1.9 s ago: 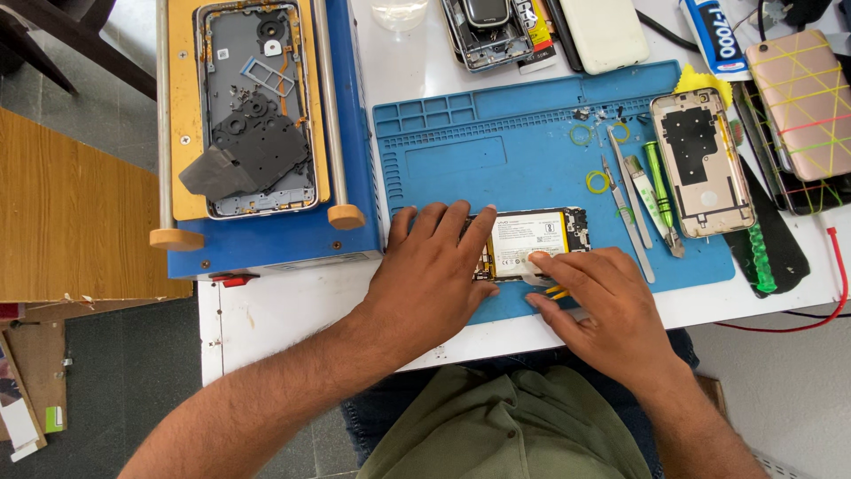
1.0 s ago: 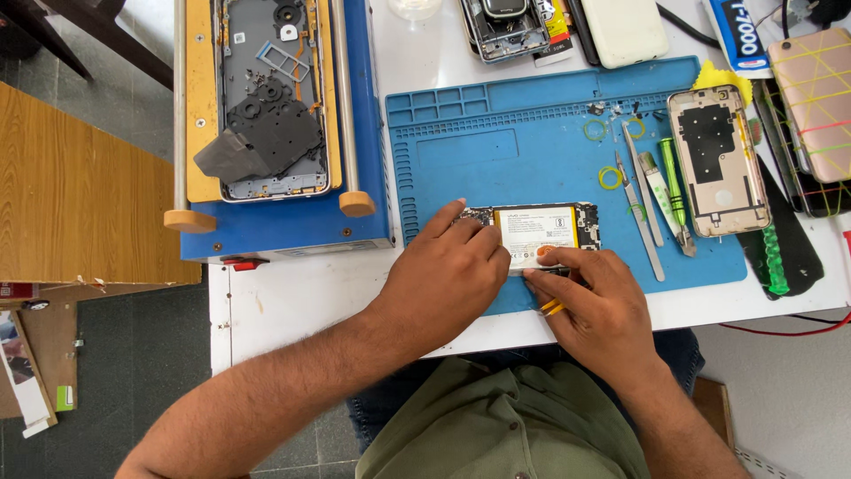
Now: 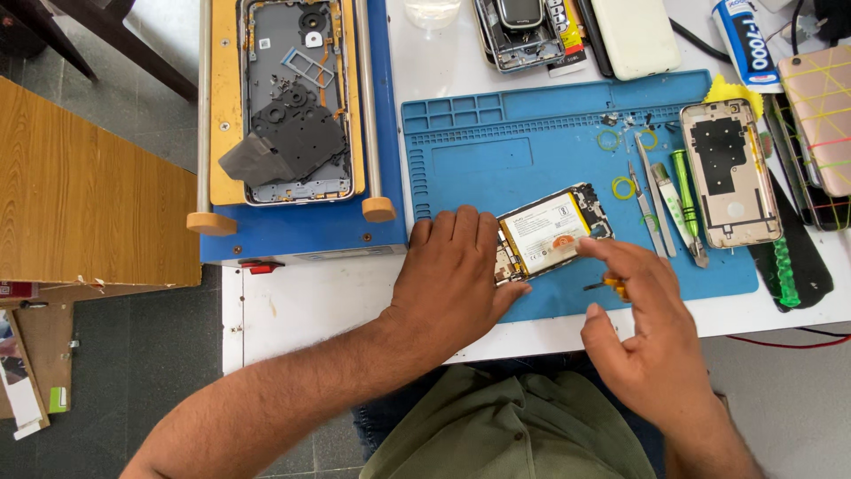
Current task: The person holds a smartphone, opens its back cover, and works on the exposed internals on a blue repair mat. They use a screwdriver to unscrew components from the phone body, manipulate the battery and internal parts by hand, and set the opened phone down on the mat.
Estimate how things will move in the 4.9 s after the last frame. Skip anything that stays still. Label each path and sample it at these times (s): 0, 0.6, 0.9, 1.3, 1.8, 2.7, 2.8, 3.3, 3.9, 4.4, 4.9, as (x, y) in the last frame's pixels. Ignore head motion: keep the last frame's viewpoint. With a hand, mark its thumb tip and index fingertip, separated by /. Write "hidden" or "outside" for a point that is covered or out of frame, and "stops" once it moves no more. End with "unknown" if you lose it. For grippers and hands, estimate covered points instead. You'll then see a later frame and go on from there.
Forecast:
orange curved tweezers: (616, 285) (545, 294) (547, 291) (551, 302) (553, 286) (538, 281) (537, 282) (564, 275) (544, 265) (540, 266) (603, 247)
thin black strip: (594, 285) (613, 273) stops
left hand: (523, 295)/(482, 232) (519, 308)/(488, 218) stops
right hand: (592, 305)/(596, 248) (550, 314)/(551, 295) (558, 308)/(550, 297) (549, 317)/(551, 293) (561, 307)/(558, 286) (541, 302)/(548, 288) (539, 305)/(549, 292) (570, 288)/(566, 277) (555, 282)/(553, 257) (549, 284)/(551, 259) (593, 266)/(596, 251)

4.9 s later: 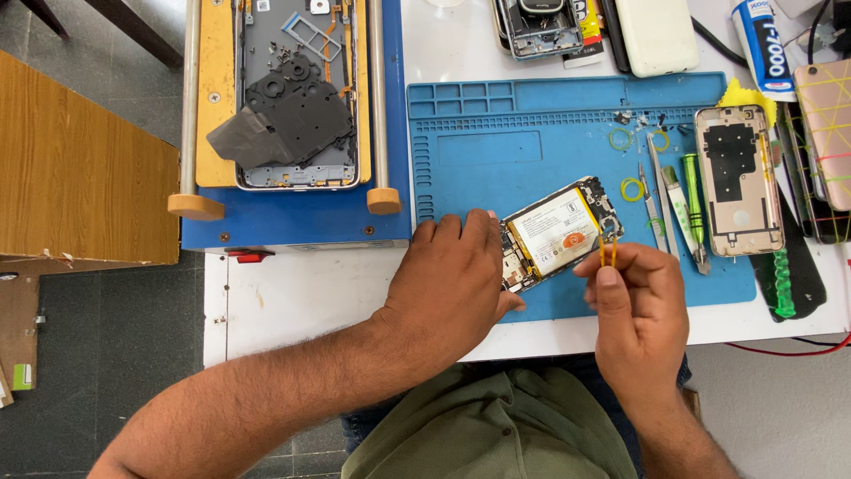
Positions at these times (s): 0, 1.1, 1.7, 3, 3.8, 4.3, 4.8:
opened smartphone with exposed battery: (536, 237) (571, 231) (557, 223) (516, 272) (521, 274) stops
orange curved tweezers: (608, 255) (657, 238) hidden (666, 271) stops
green screwdriver: (694, 198) (694, 198) (694, 198) (692, 180) (779, 197) (757, 223) (803, 216)
flat metal pry tool with green-marked label: (683, 218) (683, 218) (683, 218) (683, 218) (659, 199) (639, 210) (632, 187)
left hand: (513, 315)/(479, 225) (535, 253)/(543, 175) (524, 225)/(517, 161) (534, 256)/(541, 222) (547, 257)/(548, 231) (547, 259)/(549, 238) (547, 260)/(547, 241)
right hand: (596, 274)/(600, 259) (654, 261)/(662, 218) (580, 257)/(597, 205) (688, 202)/(689, 183) (792, 187)/(814, 184) (715, 224)/(780, 201) (750, 212)/(782, 206)

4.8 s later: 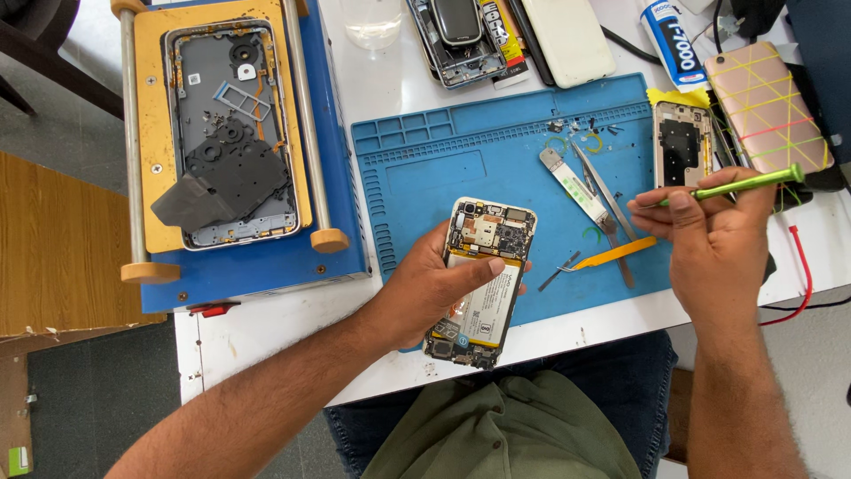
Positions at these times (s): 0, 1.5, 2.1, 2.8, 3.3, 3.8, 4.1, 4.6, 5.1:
opened smartphone with exposed battery: (480, 283) (478, 281) (478, 282) (476, 285) (473, 288) (489, 278) (479, 280) (484, 270) (494, 273)
green screwdriver: (721, 189) (601, 237) (594, 237) (572, 218) (579, 222) (602, 263) (580, 264) (567, 258) (585, 269)
left hand: (499, 263)/(500, 245) (498, 257)/(500, 239) (498, 256)/(499, 241) (495, 254)/(494, 238) (494, 258)/(489, 225) (489, 272)/(501, 214) (496, 261)/(516, 202) (494, 299)/(503, 207) (504, 304)/(530, 218)
right hand: (679, 192)/(705, 182) (557, 241)/(628, 196) (556, 241)/(620, 202) (561, 233)/(598, 174) (563, 223)/(600, 169) (602, 265)/(644, 235) (575, 264)/(599, 237) (559, 267)/(578, 222) (576, 278)/(599, 234)

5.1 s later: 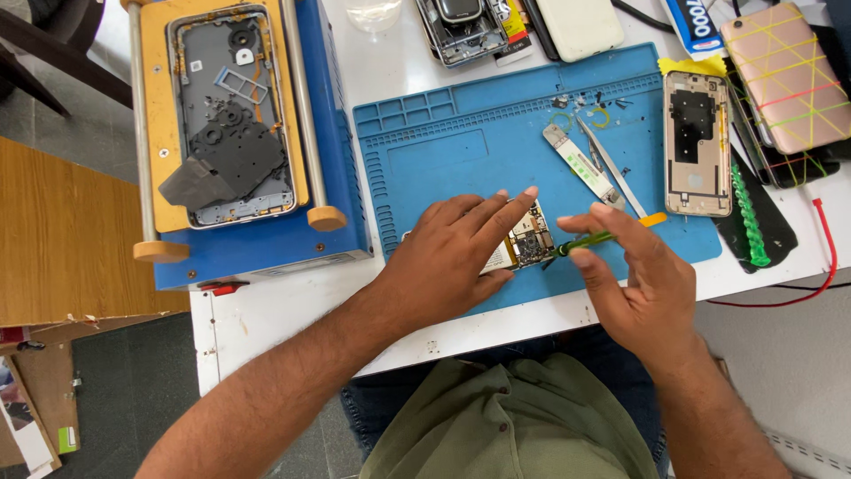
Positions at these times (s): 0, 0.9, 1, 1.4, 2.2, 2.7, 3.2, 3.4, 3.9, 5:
green screwdriver: (586, 242) (588, 247) (588, 241) (616, 227) (569, 259) (557, 253) (555, 261) (557, 255) (551, 257) (560, 252)
left hand: (506, 280)/(529, 192) (494, 288)/(517, 247) (495, 289)/(512, 245) (504, 279)/(511, 244) (499, 275)/(505, 236) (497, 276)/(503, 232) (497, 282)/(504, 237) (499, 283)/(504, 236) (497, 283)/(504, 237) (472, 239)/(478, 219)
right hand: (577, 251)/(598, 205) (569, 255)/(597, 207) (569, 257)/(599, 201) (577, 249)/(672, 179) (548, 271)/(580, 226) (543, 273)/(562, 227) (543, 263)/(560, 223) (540, 267)/(561, 223) (544, 274)/(564, 223) (540, 266)/(574, 214)

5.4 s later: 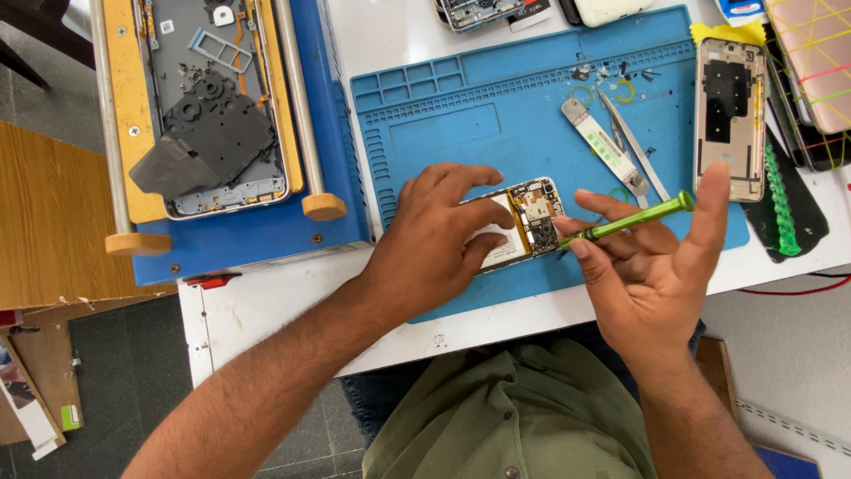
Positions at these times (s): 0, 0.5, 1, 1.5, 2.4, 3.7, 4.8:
green screwdriver: (630, 221) (656, 230) (549, 221) (611, 178) (725, 178) (695, 161) (653, 232)
left hand: (501, 244)/(504, 227) (518, 260)/(520, 248) (520, 250)/(522, 257) (468, 182)/(505, 153) (449, 187)/(465, 120) (518, 239)/(501, 155) (507, 239)/(513, 190)
right hand: (584, 243)/(717, 174) (603, 248)/(696, 198) (522, 259)/(528, 237) (577, 218)/(586, 203) (676, 197)/(688, 200) (659, 196)/(665, 186) (606, 243)/(736, 211)

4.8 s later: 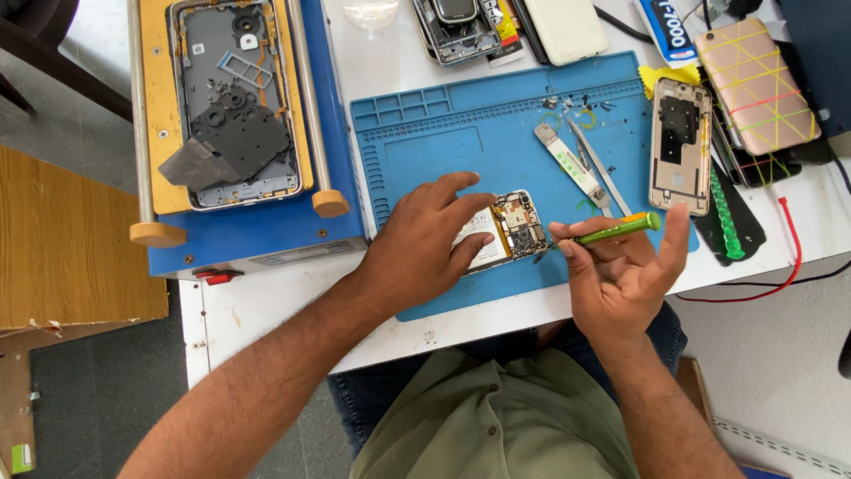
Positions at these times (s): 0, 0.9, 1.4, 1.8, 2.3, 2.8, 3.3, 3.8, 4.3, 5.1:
green screwdriver: (609, 233) (656, 211) (605, 238) (598, 238) (723, 158) (680, 140) (687, 167) (533, 232) (564, 215) (606, 219)
left hand: (486, 241)/(491, 198) (489, 249)/(492, 208) (486, 256)/(491, 211) (489, 256)/(492, 213) (490, 255)/(493, 215) (489, 256)/(491, 214) (488, 255)/(491, 209) (455, 216)/(471, 162) (455, 216)/(469, 163) (484, 284)/(491, 190)
right hand: (572, 245)/(671, 211) (619, 218)/(727, 190) (568, 252)/(614, 220) (565, 251)/(607, 219) (667, 174)/(680, 160) (620, 181)/(669, 115) (644, 195)/(673, 146) (534, 265)/(528, 249) (557, 255)/(557, 239) (576, 235)/(659, 184)

